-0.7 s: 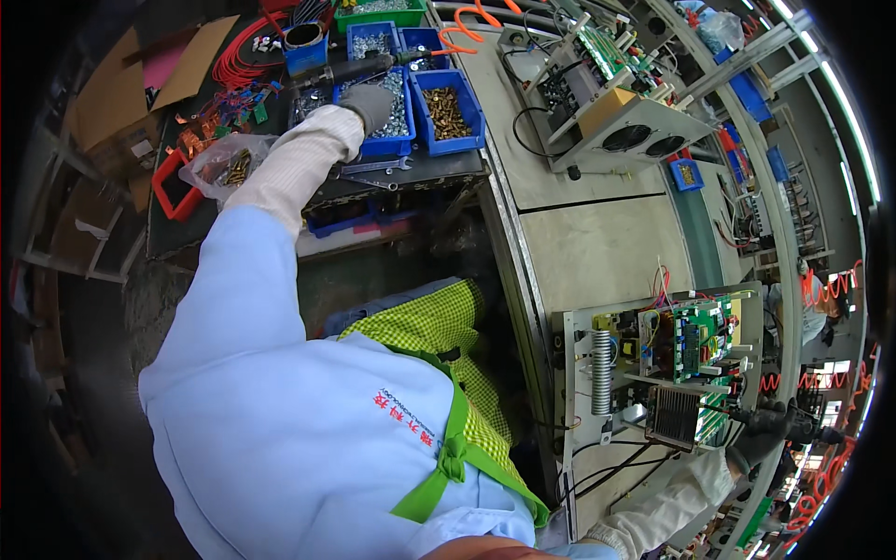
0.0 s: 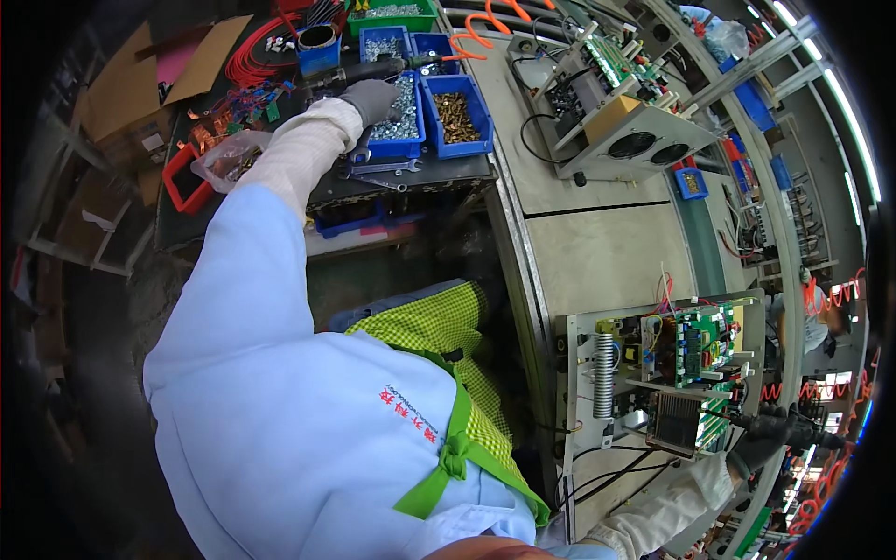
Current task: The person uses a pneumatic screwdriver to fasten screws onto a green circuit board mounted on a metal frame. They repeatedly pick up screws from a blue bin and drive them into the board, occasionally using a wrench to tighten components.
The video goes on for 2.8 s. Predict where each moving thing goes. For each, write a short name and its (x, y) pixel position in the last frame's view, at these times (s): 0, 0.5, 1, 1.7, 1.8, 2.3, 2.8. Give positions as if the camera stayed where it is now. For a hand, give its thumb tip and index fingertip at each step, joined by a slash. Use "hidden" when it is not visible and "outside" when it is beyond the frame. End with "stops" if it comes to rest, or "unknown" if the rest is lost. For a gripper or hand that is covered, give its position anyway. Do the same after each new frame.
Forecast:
black pneumatic screwdriver with orange coiled hose: (787, 430) (777, 430) (776, 480) (646, 480) (649, 480) (651, 483) (656, 509)
left hand: (395, 112)/(388, 101) (414, 202)/(416, 195) (609, 331)/(620, 328) (627, 469)/(637, 472) (630, 465)/(636, 472) (619, 486)/(644, 478) (637, 471)/(638, 470)
right hand: (786, 423)/(787, 405) (791, 415)/(793, 396) (765, 474)/(763, 455) (618, 476)/(645, 479) (620, 477)/(646, 481) (622, 481)/(639, 487) (627, 493)/(641, 496)

